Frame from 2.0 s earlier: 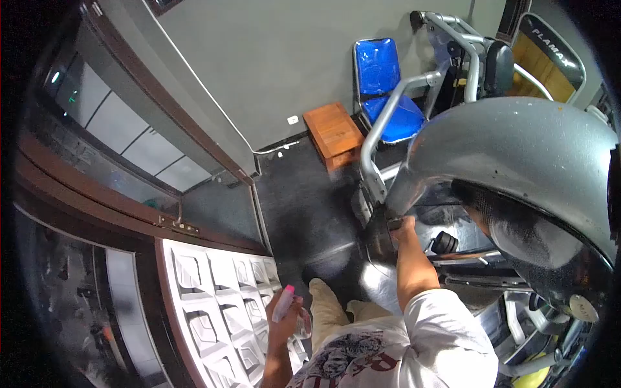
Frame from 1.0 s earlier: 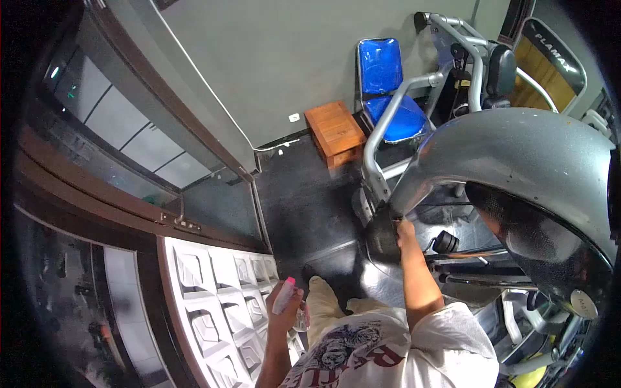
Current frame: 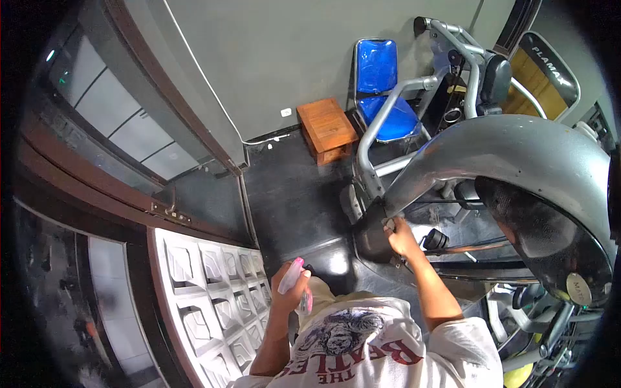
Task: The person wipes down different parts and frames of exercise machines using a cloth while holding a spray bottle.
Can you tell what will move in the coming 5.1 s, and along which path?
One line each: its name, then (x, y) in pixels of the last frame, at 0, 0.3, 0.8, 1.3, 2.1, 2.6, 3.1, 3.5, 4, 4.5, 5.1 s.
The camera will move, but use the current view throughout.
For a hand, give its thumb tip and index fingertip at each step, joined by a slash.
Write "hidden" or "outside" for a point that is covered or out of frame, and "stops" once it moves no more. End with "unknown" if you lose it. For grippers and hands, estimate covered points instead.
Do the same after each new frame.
clear spray bottle with pink nozzle: (295, 283) (280, 274) (254, 251) (232, 236) (268, 138) (319, 115) (332, 93) (357, 114) (368, 118) (360, 83) (364, 76)
small beige cleaning cloth: (390, 226) (394, 239) (394, 250) (340, 249) (345, 174) (360, 188) (341, 151) (347, 170) (371, 160) (382, 172) (381, 171)
left hand: (307, 273)/(304, 273) (291, 263)/(290, 264) (268, 240)/(265, 240) (245, 225)/(244, 225) (281, 131)/(279, 134) (328, 120)/(331, 118) (336, 98)/(342, 100) (358, 119)/(355, 119) (370, 123)/(369, 124) (363, 90)/(362, 91) (367, 83)/(368, 84)
right hand: (386, 227)/(392, 219) (391, 244)/(395, 235) (395, 257)/(391, 239) (346, 253)/(340, 239) (352, 164)/(345, 167) (356, 186)/(365, 188) (336, 147)/(347, 158) (344, 162)/(353, 178) (365, 159)/(379, 167) (372, 168)/(386, 171) (370, 170)/(383, 171)

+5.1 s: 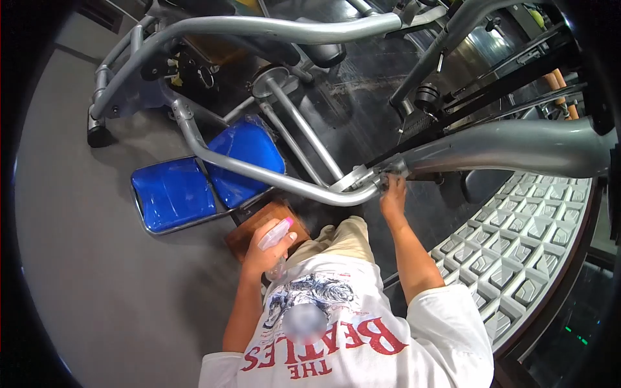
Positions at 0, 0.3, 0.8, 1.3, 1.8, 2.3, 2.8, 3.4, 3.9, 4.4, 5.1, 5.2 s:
clear spray bottle with pink nozzle: (275, 242) (271, 245) (272, 250) (270, 260) (261, 264) (253, 260) (261, 256) (265, 275) (279, 307) (286, 315) stops
small beige cleaning cloth: (388, 178) (390, 178) (371, 196) (377, 198) (385, 179) (397, 167) (368, 187) (355, 192) (341, 196) (336, 201) (373, 172) (383, 177)
left hand: (293, 235)/(289, 231) (289, 238)/(285, 233) (291, 243)/(287, 240) (288, 251)/(283, 251) (277, 256)/(273, 254) (270, 251)/(267, 248) (277, 249)/(274, 245) (278, 267)/(275, 264) (290, 299)/(286, 297) (298, 307)/(294, 305) stops
right hand: (387, 192)/(389, 175) (393, 191)/(396, 174) (376, 203)/(379, 188) (374, 206)/(382, 192) (384, 188)/(393, 176) (394, 175)/(403, 162) (374, 200)/(374, 183) (359, 201)/(359, 190) (347, 205)/(347, 192) (338, 207)/(346, 199) (377, 179)/(380, 172) (385, 178)/(391, 173)

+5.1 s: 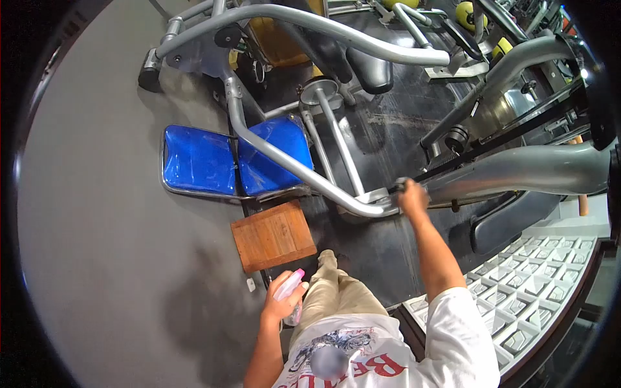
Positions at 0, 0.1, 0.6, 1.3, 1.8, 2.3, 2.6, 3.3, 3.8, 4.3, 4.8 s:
clear spray bottle with pink nozzle: (289, 292) (287, 293) (283, 288) (267, 280) (266, 273) (268, 266) (271, 268) (252, 276) (279, 262) (313, 251) (317, 269)
small beige cleaning cloth: (400, 185) (406, 194) (407, 182) (395, 193) (402, 192) (408, 191) (359, 200) (398, 190) (409, 199) (373, 207) (410, 184)
left hand: (306, 285)/(302, 282) (302, 285)/(298, 284) (299, 282)/(295, 281) (282, 273)/(279, 270) (282, 267)/(278, 265) (285, 263)/(281, 262) (290, 264)/(284, 264) (268, 269)/(265, 266) (296, 256)/(291, 256) (327, 240)/(321, 241) (326, 255)/(321, 257)
right hand: (402, 192)/(406, 188) (408, 195)/(414, 193) (405, 190)/(413, 182) (394, 195)/(398, 190) (405, 192)/(407, 186) (413, 189)/(414, 186) (364, 198)/(367, 198) (401, 191)/(403, 187) (419, 194)/(418, 187) (383, 199)/(381, 198) (410, 182)/(412, 182)

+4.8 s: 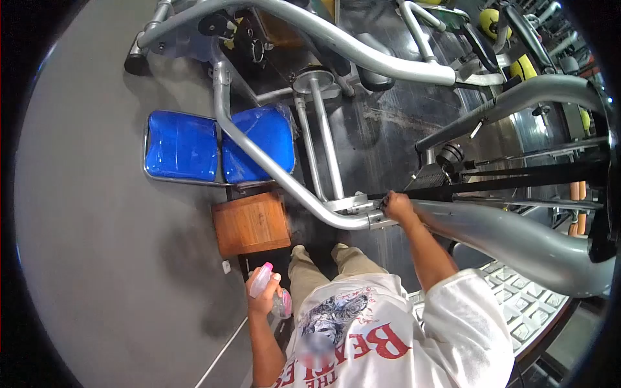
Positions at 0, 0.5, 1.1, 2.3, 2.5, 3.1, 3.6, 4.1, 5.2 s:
clear spray bottle with pink nozzle: (268, 287) (282, 289) (285, 281) (267, 238) (248, 246) (218, 239) (221, 241) (217, 245) (210, 245)
small beige cleaning cloth: (386, 202) (372, 201) (337, 211) (315, 202) (273, 172) (312, 206) (334, 220) (299, 194) (329, 215)
left hand: (277, 275)/(273, 275) (292, 279)/(288, 279) (297, 270)/(291, 270) (280, 235)/(273, 236) (261, 243)/(255, 241) (230, 234)/(227, 235) (234, 235)/(231, 235) (228, 238)/(225, 240) (219, 237)/(220, 234)
right hand: (387, 201)/(389, 200) (371, 204)/(375, 199) (339, 214)/(338, 204) (322, 214)/(313, 196) (280, 177)/(272, 167) (315, 212)/(310, 201) (336, 225)/(332, 217) (302, 195)/(300, 188) (326, 219)/(328, 213)

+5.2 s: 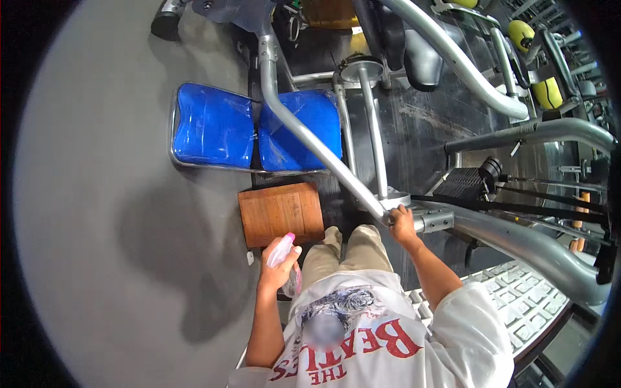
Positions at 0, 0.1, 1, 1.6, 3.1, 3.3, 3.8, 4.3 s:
clear spray bottle with pink nozzle: (284, 257) (286, 260) (334, 298) (325, 324) (334, 330) (327, 337) (342, 324) (319, 335)
small beige cleaning cloth: (391, 218) (374, 203) (358, 185) (359, 187) (390, 223) (387, 224) (362, 208) (323, 177)
left hand: (298, 249)/(295, 243) (300, 251)/(296, 247) (343, 286)/(341, 289) (331, 313)/(329, 315) (342, 322)/(339, 321) (333, 328)/(332, 329) (349, 320)/(345, 320) (322, 324)/(321, 325)
right hand: (388, 222)/(391, 216) (371, 205)/(375, 200) (350, 191)/(362, 181) (350, 193)/(365, 186) (383, 224)/(391, 216) (387, 228)/(384, 218) (369, 213)/(364, 206) (328, 187)/(330, 183)

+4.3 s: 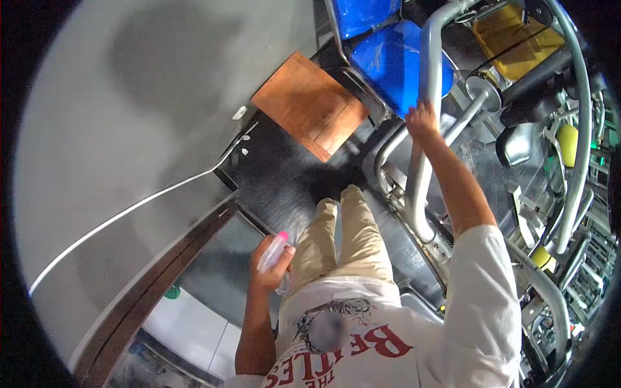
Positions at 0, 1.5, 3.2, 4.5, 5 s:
clear spray bottle with pink nozzle: (275, 257) (395, 207) (394, 211) (445, 195) (454, 156)
small beige cleaning cloth: (411, 114) (426, 64) (410, 188) (436, 211) (450, 140)
left hand: (292, 248)/(287, 248) (413, 199)/(403, 202) (411, 202)/(405, 206) (454, 196)/(449, 194) (460, 166)/(455, 159)
right hand: (407, 125)/(410, 125) (431, 68)/(427, 66) (426, 177)/(415, 176) (433, 214)/(438, 210) (453, 140)/(448, 140)

